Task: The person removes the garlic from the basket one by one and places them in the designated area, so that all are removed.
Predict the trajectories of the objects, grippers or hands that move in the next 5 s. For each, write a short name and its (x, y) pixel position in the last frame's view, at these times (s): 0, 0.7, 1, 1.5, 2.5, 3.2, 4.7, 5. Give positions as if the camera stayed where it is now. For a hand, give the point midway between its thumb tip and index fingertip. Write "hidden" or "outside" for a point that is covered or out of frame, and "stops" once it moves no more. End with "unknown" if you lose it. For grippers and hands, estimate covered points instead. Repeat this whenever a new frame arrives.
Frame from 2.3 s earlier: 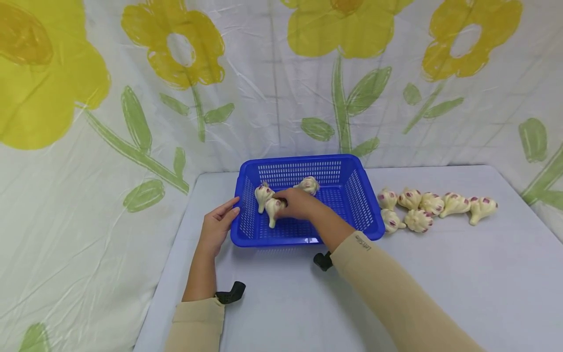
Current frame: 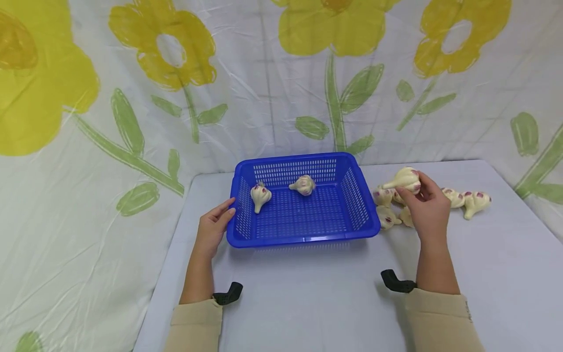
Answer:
white garlic bulb with purple marks: (406, 180) (453, 203) (456, 209) (457, 215) (451, 214) (451, 214) hidden (446, 215)
right hand: (404, 179) (451, 200) (453, 207) (452, 214) (448, 213) (448, 213) (432, 174) (390, 162)

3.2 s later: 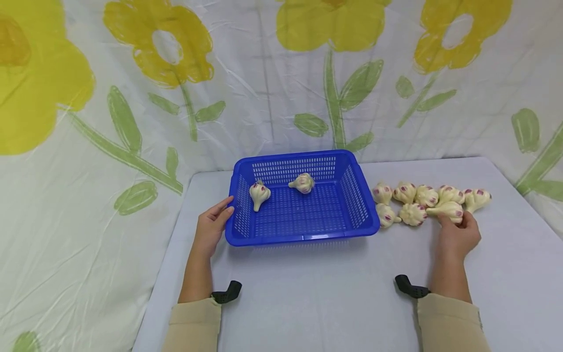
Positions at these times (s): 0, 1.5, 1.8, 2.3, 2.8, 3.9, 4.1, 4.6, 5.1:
right hand: (447, 210) (432, 172) (389, 159) (327, 155) (299, 159) (295, 183) (297, 185) stops

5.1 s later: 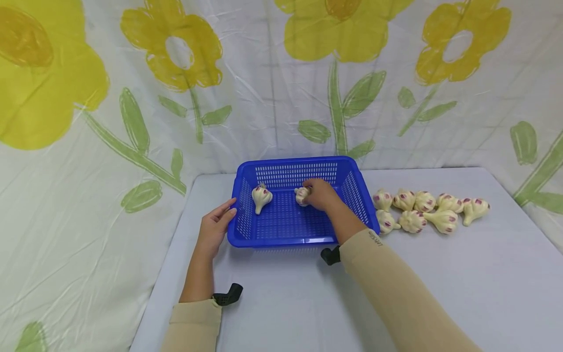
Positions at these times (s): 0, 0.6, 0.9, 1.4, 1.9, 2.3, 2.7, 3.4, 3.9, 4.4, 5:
white garlic bulb with purple marks: (303, 197) (302, 200) (302, 201) (297, 196) (291, 187) (290, 185) (289, 180) (340, 178) (389, 176) (449, 191) (486, 215)
right hand: (300, 193) (297, 200) (298, 201) (292, 196) (286, 188) (284, 186) (285, 181) (337, 180) (387, 176) (447, 188) (484, 213)

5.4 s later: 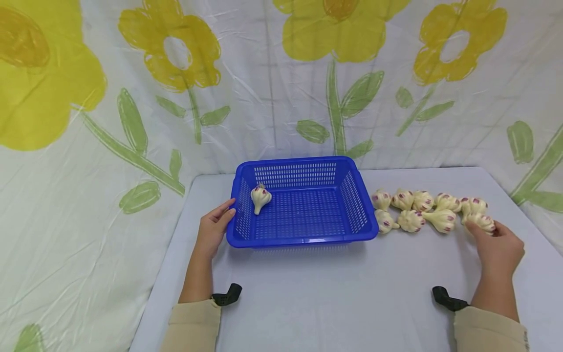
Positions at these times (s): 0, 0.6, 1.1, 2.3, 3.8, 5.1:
white garlic bulb with purple marks: (479, 223) (473, 228) (470, 229) hidden (469, 229) (469, 227)

